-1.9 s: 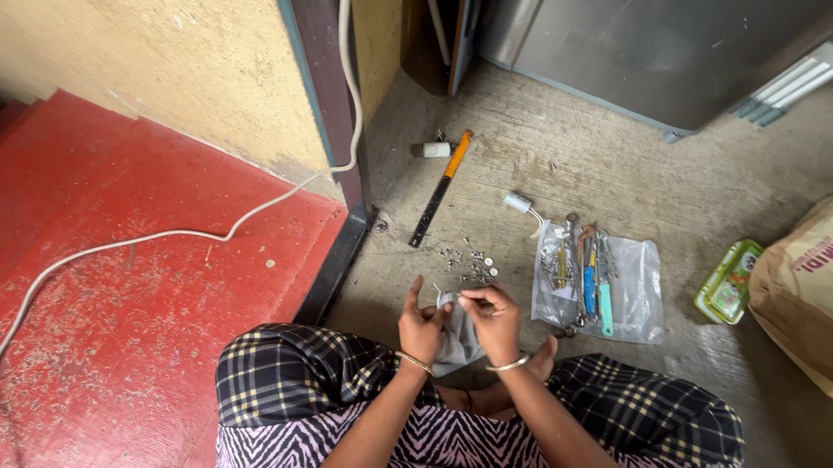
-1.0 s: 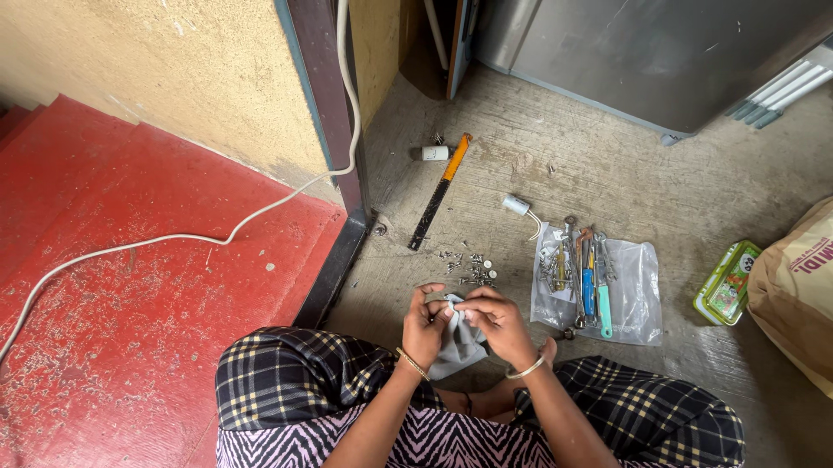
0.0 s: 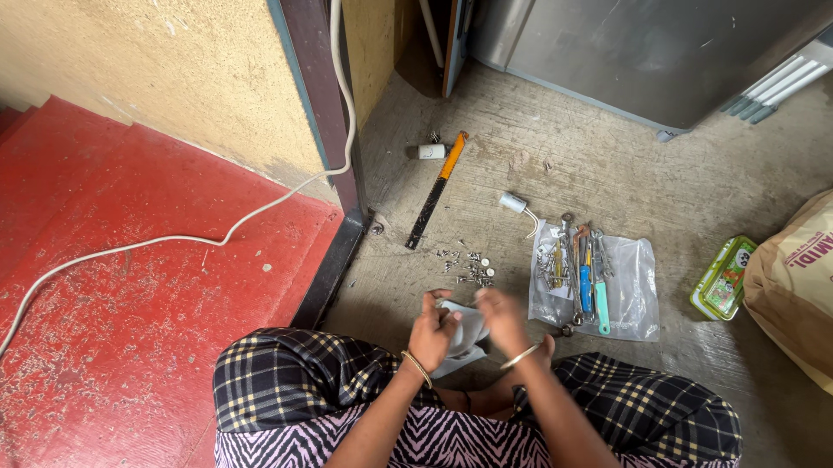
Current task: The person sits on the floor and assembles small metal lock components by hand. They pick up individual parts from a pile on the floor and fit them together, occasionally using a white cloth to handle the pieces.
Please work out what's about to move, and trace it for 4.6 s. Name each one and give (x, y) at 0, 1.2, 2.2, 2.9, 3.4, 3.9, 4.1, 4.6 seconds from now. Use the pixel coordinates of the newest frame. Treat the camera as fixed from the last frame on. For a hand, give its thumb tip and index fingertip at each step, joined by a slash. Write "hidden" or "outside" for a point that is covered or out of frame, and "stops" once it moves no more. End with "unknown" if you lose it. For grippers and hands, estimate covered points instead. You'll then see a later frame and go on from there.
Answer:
white cloth: (463, 338) (458, 339) (447, 344) (455, 341) (452, 340) (457, 342) stops
small metal screw: hidden (450, 269) (443, 302) (453, 298) (446, 298) (454, 302) stops
left hand: (458, 312)/(445, 294) (444, 333)/(437, 314) (443, 305)/(450, 307) (449, 311)/(452, 299) (446, 302)/(442, 303) (455, 311)/(453, 312) stops
right hand: (480, 298)/(475, 299) (451, 273)/(447, 268) (453, 302)/(455, 295) (463, 302)/(467, 292) (455, 312)/(453, 300) (462, 307)/(460, 304) stops

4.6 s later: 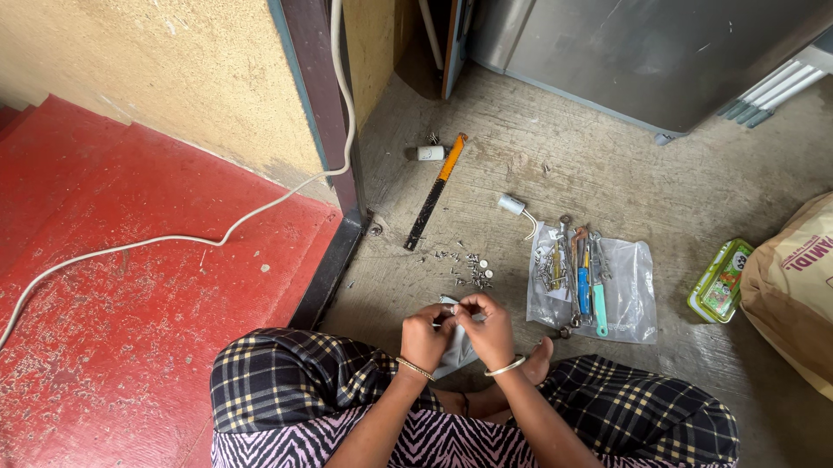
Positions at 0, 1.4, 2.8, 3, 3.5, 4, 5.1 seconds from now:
small metal screw: (452, 311) (458, 306) (449, 314) (450, 305) (555, 271) hidden hidden
left hand: (456, 318)/(449, 309) (446, 309)/(435, 307) (447, 309)/(434, 307) (447, 306)/(434, 298) (442, 312)/(441, 304) (435, 322)/(436, 303) (423, 297)/(428, 297)
right hand: (457, 308)/(460, 308) (461, 309)/(461, 308) (455, 321)/(452, 313) (452, 317)/(450, 312) (554, 269)/(562, 272) (463, 247)/(466, 240) (448, 266)/(446, 263)

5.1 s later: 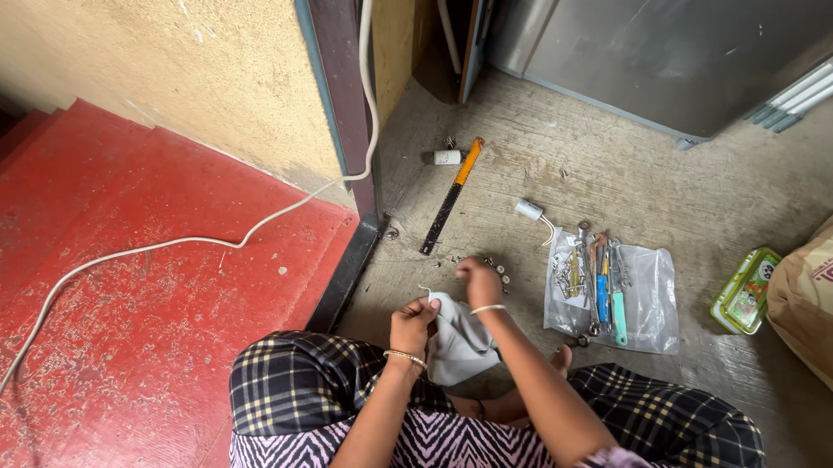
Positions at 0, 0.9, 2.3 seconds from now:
small metal screw: (458, 272) (458, 304) (462, 314)
left hand: (436, 302)/(441, 303) (447, 308)/(457, 312) (458, 313)/(460, 317)
right hand: (461, 272)/(460, 268) (461, 309)/(460, 307) (468, 322)/(469, 313)

